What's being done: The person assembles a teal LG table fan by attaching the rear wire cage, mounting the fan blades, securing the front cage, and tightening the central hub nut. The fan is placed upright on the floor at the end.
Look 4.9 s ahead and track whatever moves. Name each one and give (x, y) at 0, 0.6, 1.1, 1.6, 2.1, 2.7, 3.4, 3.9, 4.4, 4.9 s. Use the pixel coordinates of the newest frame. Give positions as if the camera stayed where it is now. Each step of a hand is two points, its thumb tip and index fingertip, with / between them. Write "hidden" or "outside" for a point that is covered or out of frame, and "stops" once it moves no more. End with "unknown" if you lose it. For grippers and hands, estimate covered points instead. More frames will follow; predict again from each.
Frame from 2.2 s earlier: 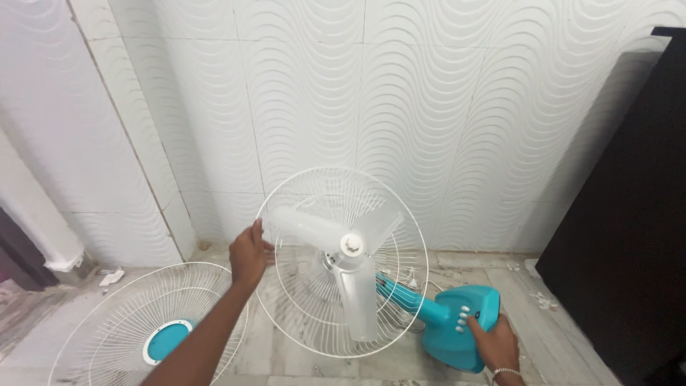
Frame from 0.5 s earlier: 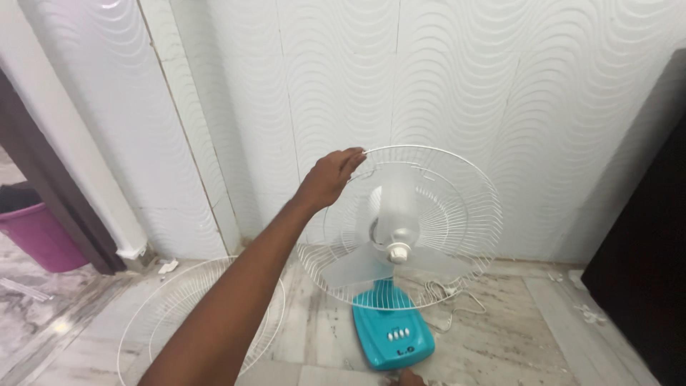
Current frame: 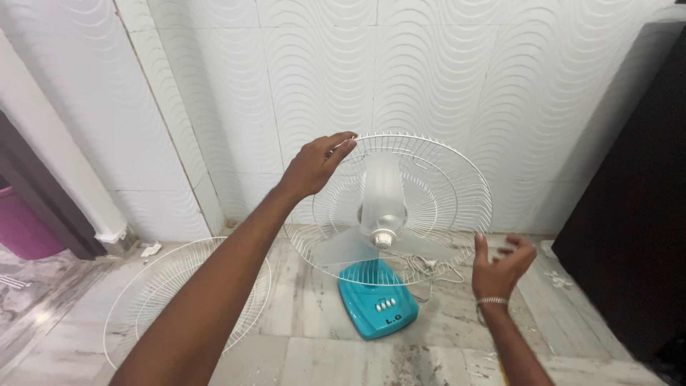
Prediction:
teal table fan with blades and rear cage: (383, 244) (382, 239) (371, 230) (379, 233) (399, 232) (370, 234) (371, 254) (375, 262) (383, 270) (385, 265)
left hand: (353, 143)/(354, 138) (305, 166)/(311, 175) (293, 151)/(299, 169) (297, 161)/(304, 177) (301, 177)/(316, 195) (260, 199)/(278, 214) (266, 270)/(288, 280) (279, 287)/(301, 297) (293, 303)/(305, 315) (294, 280)/(294, 283)
right hand: (478, 238)/(507, 239) (474, 216)/(483, 214) (460, 214)/(473, 198) (472, 215)/(484, 192) (491, 180)/(501, 162) (448, 304)/(463, 311) (469, 279)/(484, 275) (472, 270)/(492, 257) (471, 261)/(496, 241) (472, 274)/(492, 240)

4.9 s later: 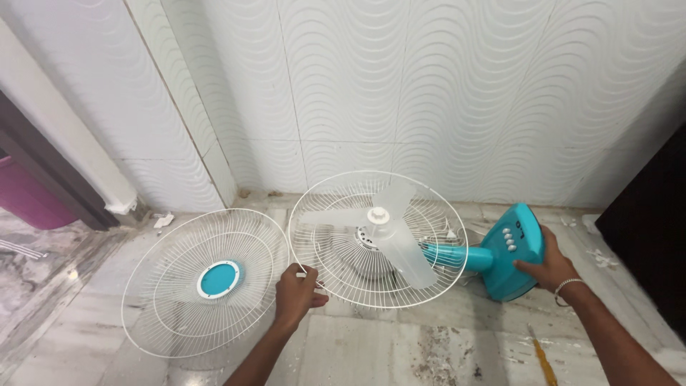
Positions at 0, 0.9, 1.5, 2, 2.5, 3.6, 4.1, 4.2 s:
white front wire cage with teal LG badge: (219, 280) (219, 280) (219, 280) (211, 285) (159, 253) (360, 189) (374, 162) (373, 150)
left hand: (314, 270)/(314, 272) (262, 268)/(259, 279) (147, 339)/(99, 343) (137, 344)/(136, 339) (89, 337)/(89, 332) (231, 225)/(213, 191) (261, 187)/(229, 158) (256, 177)/(234, 156)
right hand: (513, 265)/(540, 226) (453, 237)/(466, 204) (364, 254)/(366, 224) (332, 258)/(335, 232) (317, 247)/(323, 215) (478, 173)/(474, 162) (533, 163)/(494, 159) (503, 169)/(502, 149)

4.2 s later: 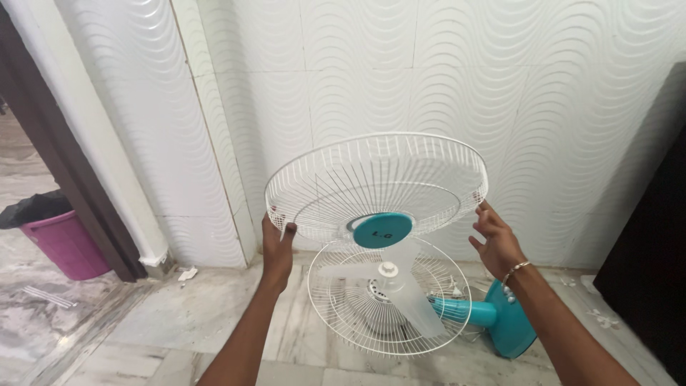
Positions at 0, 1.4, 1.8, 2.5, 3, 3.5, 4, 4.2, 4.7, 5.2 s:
white front wire cage with teal LG badge: (381, 204) (399, 229) (394, 244) (392, 263) stops
left hand: (293, 220)/(275, 206) (311, 236)/(313, 246) (309, 247)/(313, 254) (314, 258)/(314, 256) (317, 258)/(317, 257) (318, 261)/(316, 257) (319, 266)/(316, 261) (321, 261)/(319, 258) (326, 261)/(316, 256) (330, 262)/(314, 254)
right hand: (480, 213)/(480, 200) (476, 230)/(496, 217) (463, 246)/(480, 241) (454, 264)/(467, 264) (455, 267)/(466, 266) (457, 270)/(465, 268) (456, 275)/(466, 271) (456, 275)/(466, 273) (455, 277)/(470, 275) (449, 277)/(473, 261)

